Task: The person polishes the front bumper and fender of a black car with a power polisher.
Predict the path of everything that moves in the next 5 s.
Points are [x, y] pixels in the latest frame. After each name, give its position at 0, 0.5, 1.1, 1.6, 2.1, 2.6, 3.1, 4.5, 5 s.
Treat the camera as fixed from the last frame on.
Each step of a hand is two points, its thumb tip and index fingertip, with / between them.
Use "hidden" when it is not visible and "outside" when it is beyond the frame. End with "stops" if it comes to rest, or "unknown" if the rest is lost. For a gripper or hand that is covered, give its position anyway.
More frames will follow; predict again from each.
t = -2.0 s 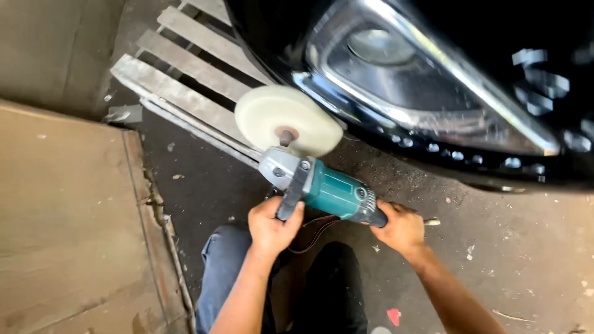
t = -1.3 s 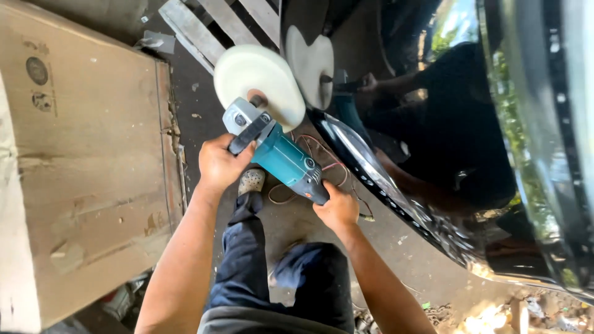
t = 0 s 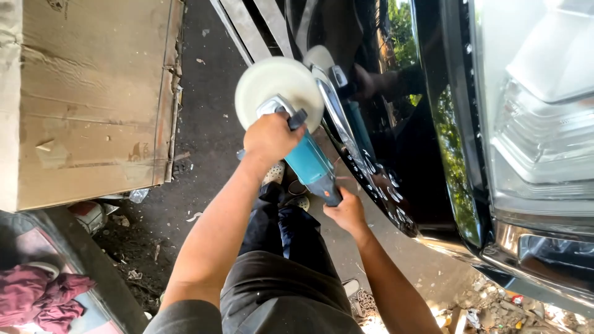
teal power polisher with white pad: [292, 139] [302, 154] [323, 203] [341, 239] [336, 230] [317, 186] [294, 147] [358, 276] [346, 247]
left hand: [305, 129]/[291, 131] [312, 147]/[297, 148] [326, 204]/[313, 201] [338, 253]/[321, 251] [333, 241]/[317, 242] [318, 192]/[303, 195] [295, 153]/[279, 159] [359, 295]/[343, 293] [345, 265]/[332, 259]
right hand: [325, 204]/[331, 191] [330, 213]/[337, 197] [350, 259]/[357, 242] [367, 309]/[377, 290] [366, 292]/[376, 275] [345, 234]/[352, 219] [324, 196]/[332, 181] outside/[398, 314] [381, 323]/[386, 301]

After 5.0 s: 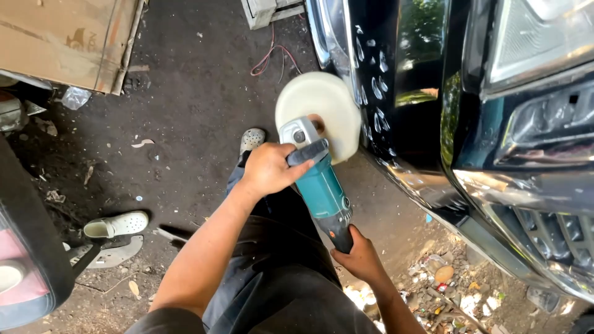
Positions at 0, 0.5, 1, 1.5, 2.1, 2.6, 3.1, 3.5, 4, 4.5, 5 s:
teal power polisher with white pad: [313, 162] [297, 105] [284, 45] [302, 123] [328, 184] [352, 203] [312, 146] [312, 143] [336, 184] [376, 218] [349, 196]
left hand: [311, 166]/[297, 162] [299, 97]/[284, 97] [288, 37]/[271, 39] [305, 122]/[289, 122] [320, 198]/[308, 198] [346, 225]/[336, 224] [306, 150]/[297, 153] [305, 147]/[297, 150] [336, 207]/[322, 211] [382, 254]/[369, 258] [357, 232]/[343, 237]
right hand: [332, 251]/[341, 233] [311, 186]/[319, 171] [299, 132]/[306, 119] [323, 198]/[330, 183] [363, 240]/[371, 219] [397, 248]/[400, 228] [353, 201]/[360, 186] [353, 200]/[357, 181] [372, 218]/[378, 204] [399, 244]/[407, 234] [374, 217]/[384, 207]

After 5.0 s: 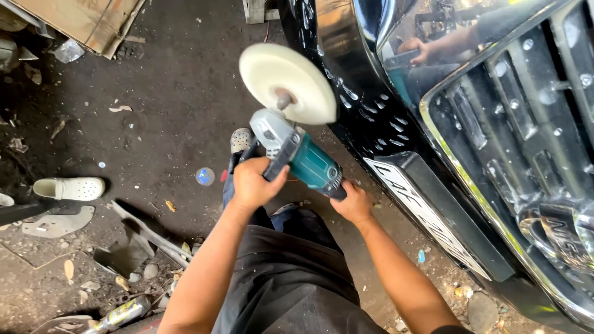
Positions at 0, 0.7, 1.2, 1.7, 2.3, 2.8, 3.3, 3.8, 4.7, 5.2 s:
teal power polisher with white pad: [294, 147] [304, 166] [321, 180] [291, 152] [305, 163] [326, 182] [294, 147] [270, 94] [274, 113] [259, 85]
left hand: [287, 171]/[270, 175] [312, 207]/[300, 203] [337, 229]/[317, 227] [302, 191]/[290, 190] [319, 206]/[305, 205] [337, 227]/[319, 227] [294, 179]/[275, 178] [243, 105]/[235, 105] [250, 123]/[241, 126] [234, 68]/[231, 75]
right hand: [330, 194]/[342, 183] [335, 191]/[345, 184] [350, 199]/[357, 193] [330, 176]/[336, 167] [334, 186]/[343, 181] [344, 214]/[354, 203] [320, 195]/[332, 185] [306, 162]/[317, 150] [312, 186]/[325, 175] [296, 177]/[307, 166]

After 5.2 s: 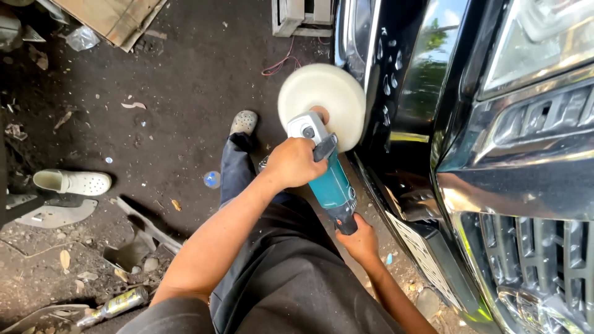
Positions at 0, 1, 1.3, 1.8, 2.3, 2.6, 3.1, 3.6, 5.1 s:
teal power polisher with white pad: [322, 156] [323, 60] [325, 70] [323, 154] [322, 100] [323, 51] [322, 111] [329, 161] [328, 163]
left hand: [322, 162]/[312, 159] [325, 54]/[308, 54] [319, 66]/[303, 65] [318, 165]/[305, 164] [316, 103]/[301, 103] [317, 44]/[303, 42] [316, 117]/[300, 115] [325, 178]/[309, 174] [326, 181]/[313, 175]
right hand: [337, 228]/[345, 218] [322, 159]/[332, 150] [328, 156]/[341, 146] [335, 219]/[347, 213] [327, 178]/[341, 169] [321, 139]/[336, 133] [325, 186]/[338, 176] [331, 225]/[345, 217] [325, 225]/[339, 220]

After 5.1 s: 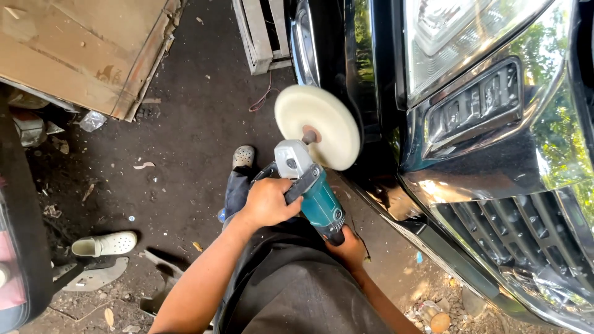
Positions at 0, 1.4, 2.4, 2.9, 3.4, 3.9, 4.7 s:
teal power polisher with white pad: [310, 182] [310, 193] [294, 109] [311, 196] [299, 138] [298, 99] [325, 187]
left hand: [301, 201]/[290, 198] [304, 210]/[293, 207] [285, 120]/[270, 117] [308, 213]/[295, 213] [293, 151]/[278, 150] [304, 103]/[288, 101] [340, 209]/[319, 206]
right hand: [325, 238]/[338, 230] [326, 249]/[339, 239] [305, 186]/[319, 172] [328, 252]/[340, 241] [317, 210]/[330, 196] [310, 188]/[322, 172] [334, 255]/[347, 245]

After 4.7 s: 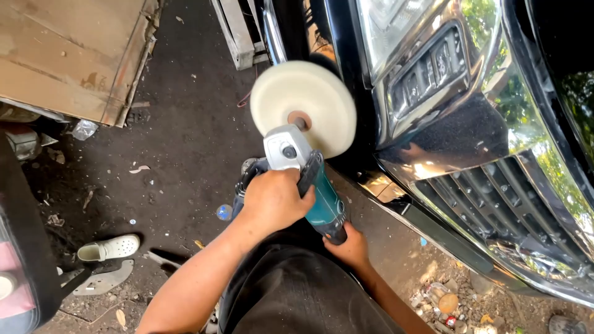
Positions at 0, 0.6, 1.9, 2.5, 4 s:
teal power polisher with white pad: [306, 172] [264, 52] [316, 202] [345, 212] [343, 220]
left hand: [313, 190]/[294, 189] [257, 50]/[239, 46] [322, 220]/[309, 224] [366, 240]/[348, 242] [377, 257]/[359, 259]
right hand: [325, 239]/[337, 228] [286, 151]/[299, 138] [358, 248]/[362, 231] [373, 258]/[377, 240] [368, 239]/[370, 221]

